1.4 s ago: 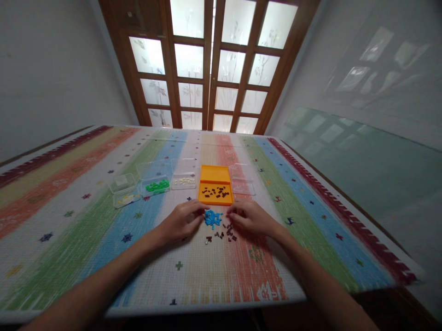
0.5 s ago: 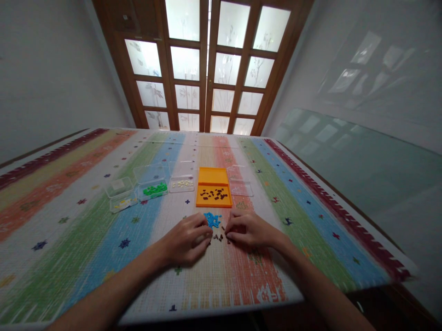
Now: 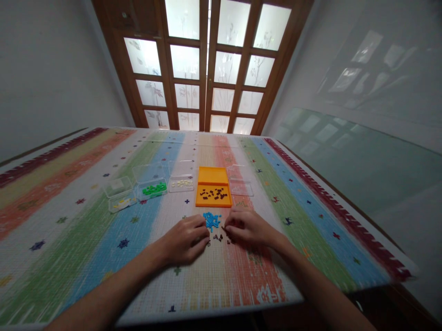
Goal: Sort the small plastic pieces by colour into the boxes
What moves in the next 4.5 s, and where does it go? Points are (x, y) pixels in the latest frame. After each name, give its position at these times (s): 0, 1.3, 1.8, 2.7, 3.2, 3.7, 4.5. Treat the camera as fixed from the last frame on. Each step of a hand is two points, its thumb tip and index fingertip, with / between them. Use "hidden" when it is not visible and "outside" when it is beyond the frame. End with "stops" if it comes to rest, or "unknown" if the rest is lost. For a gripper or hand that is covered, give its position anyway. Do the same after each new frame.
small brown plastic piece: (224, 228) (225, 197) hidden hidden hidden hidden hidden
right hand: (229, 228)/(227, 232) (229, 199)/(224, 200) (226, 223)/(223, 225) (233, 225)/(227, 229) stops

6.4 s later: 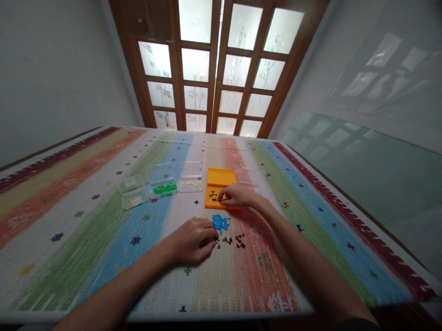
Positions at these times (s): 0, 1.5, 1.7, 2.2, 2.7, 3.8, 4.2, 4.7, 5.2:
pinch of small brown plastic pieces: (230, 241) (225, 239) (225, 240) (225, 240) (224, 240) (227, 227) (228, 199) stops
right hand: (223, 203)/(218, 203) (230, 244)/(226, 244) (230, 243)/(224, 244) (227, 242)/(226, 242) (229, 242)/(226, 244) (230, 225)/(228, 225) (229, 202)/(229, 203) stops

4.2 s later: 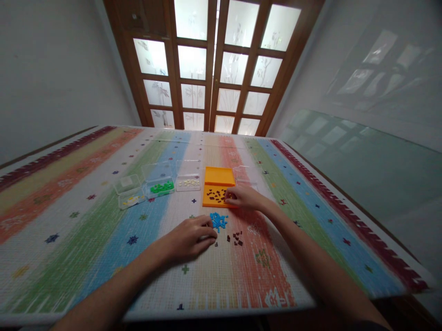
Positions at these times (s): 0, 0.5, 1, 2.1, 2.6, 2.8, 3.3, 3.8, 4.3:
pinch of small brown plastic pieces: (216, 237) (216, 237) (214, 234) (215, 189) (217, 189) (215, 189) hidden hidden hidden
left hand: (214, 240)/(218, 243) (214, 239)/(217, 242) (212, 235)/(217, 240) (213, 188)/(215, 191) (213, 189)/(216, 193) (211, 189)/(215, 193) (207, 187)/(215, 189) (226, 230)/(230, 232) (225, 236)/(230, 241)
right hand: (227, 200)/(226, 201) (227, 201)/(223, 202) (227, 200)/(223, 200) (236, 200)/(232, 202) (244, 213)/(240, 216) (246, 219)/(243, 222) (247, 235)/(239, 232) (243, 235)/(236, 238) (242, 232)/(238, 234)

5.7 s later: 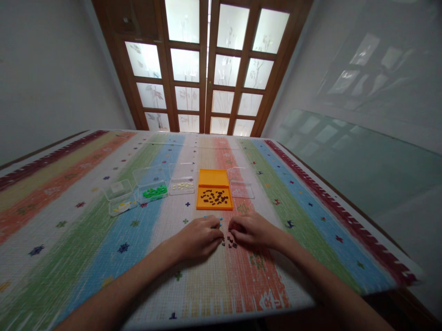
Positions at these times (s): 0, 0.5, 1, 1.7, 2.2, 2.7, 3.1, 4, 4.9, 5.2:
small brown plastic piece: (230, 231) (230, 212) (225, 193) hidden hidden hidden hidden hidden hidden hidden
pinch of small brown plastic pieces: hidden hidden (230, 240) (230, 240) (230, 239) (229, 242) (231, 237) (224, 213) (215, 189) (214, 189)
left hand: (219, 239)/(217, 246) (221, 242)/(220, 249) (222, 245)/(222, 250) (221, 243)/(223, 246) (225, 243)/(226, 244) (223, 245)/(225, 245) (222, 244)/(221, 248) (226, 247)/(224, 246) stops
right hand: (235, 232)/(230, 233) (233, 214)/(230, 213) (226, 195)/(225, 194) (235, 202)/(231, 204) (233, 242)/(233, 243) (233, 245)/(234, 246) (236, 238)/(232, 239) (227, 214)/(224, 216) (215, 191)/(211, 188) (217, 190)/(212, 189)

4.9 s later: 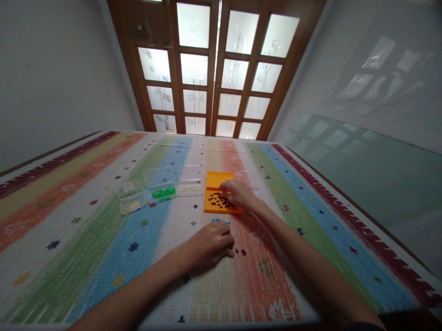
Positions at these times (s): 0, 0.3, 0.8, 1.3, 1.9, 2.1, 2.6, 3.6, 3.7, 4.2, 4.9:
small brown plastic piece: hidden hidden hidden (218, 251) (218, 251) (218, 251) (218, 251) (218, 250) (218, 250) (218, 251) (213, 201)
small brown plastic piece: (237, 250) (237, 250) (237, 250) (237, 250) (237, 250) (237, 250) (237, 250) (237, 250) (237, 250) (235, 250) (235, 197)
small brown plastic piece: (244, 252) (244, 252) (244, 252) (241, 249) (237, 245) (238, 244) (237, 212) (231, 205) (232, 206) hidden hidden
small brown plastic piece: hidden hidden (231, 244) (212, 205) (214, 202) (215, 201) hidden hidden hidden hidden hidden
left hand: (235, 253)/(231, 252) (232, 252)/(232, 254) (228, 244)/(229, 249) (210, 206)/(212, 208) (211, 206)/(215, 208) (212, 203)/(217, 205) (212, 200)/(215, 203) (218, 257)/(217, 255) (217, 257)/(217, 255) (215, 254)/(218, 257) (214, 202)/(211, 206)
right hand: (222, 194)/(219, 191) (225, 193)/(219, 191) (245, 222)/(240, 221) (245, 249)/(243, 251) (239, 248)/(238, 249) (242, 246)/(239, 248) (239, 210)/(238, 212) (234, 206)/(230, 205) (237, 208)/(233, 209) (241, 254)/(236, 253) (237, 200)/(234, 199)

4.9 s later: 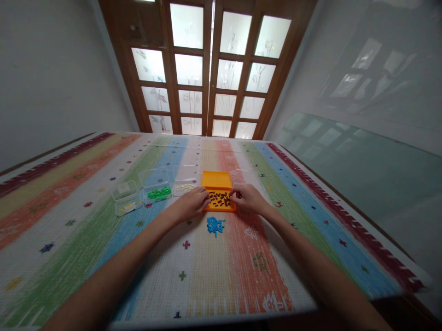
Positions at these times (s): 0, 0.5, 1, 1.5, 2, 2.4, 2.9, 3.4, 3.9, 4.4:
orange plastic box with hinged lid: (218, 191) (218, 191) (218, 191) (218, 192) (218, 182) (218, 179) stops
empty clear plastic box with hinged lid: (242, 178) (242, 178) (242, 178) (244, 186) (246, 187) (250, 187) (225, 192) (215, 196) stops
left hand: (209, 201)/(206, 205) (207, 202)/(206, 208) (206, 200)/(205, 205) (210, 210)/(204, 213) (210, 199)/(205, 201) (210, 194)/(207, 196) (212, 205)/(208, 185) (206, 205)/(203, 185) stops
right hand: (232, 198)/(229, 198) (231, 195)/(228, 195) (232, 193)/(229, 193) (253, 198)/(251, 196) (256, 199)/(256, 202) (258, 196)/(258, 200) (237, 206)/(237, 210) (229, 210)/(225, 207) (220, 230)/(216, 223) (227, 225)/(226, 226)

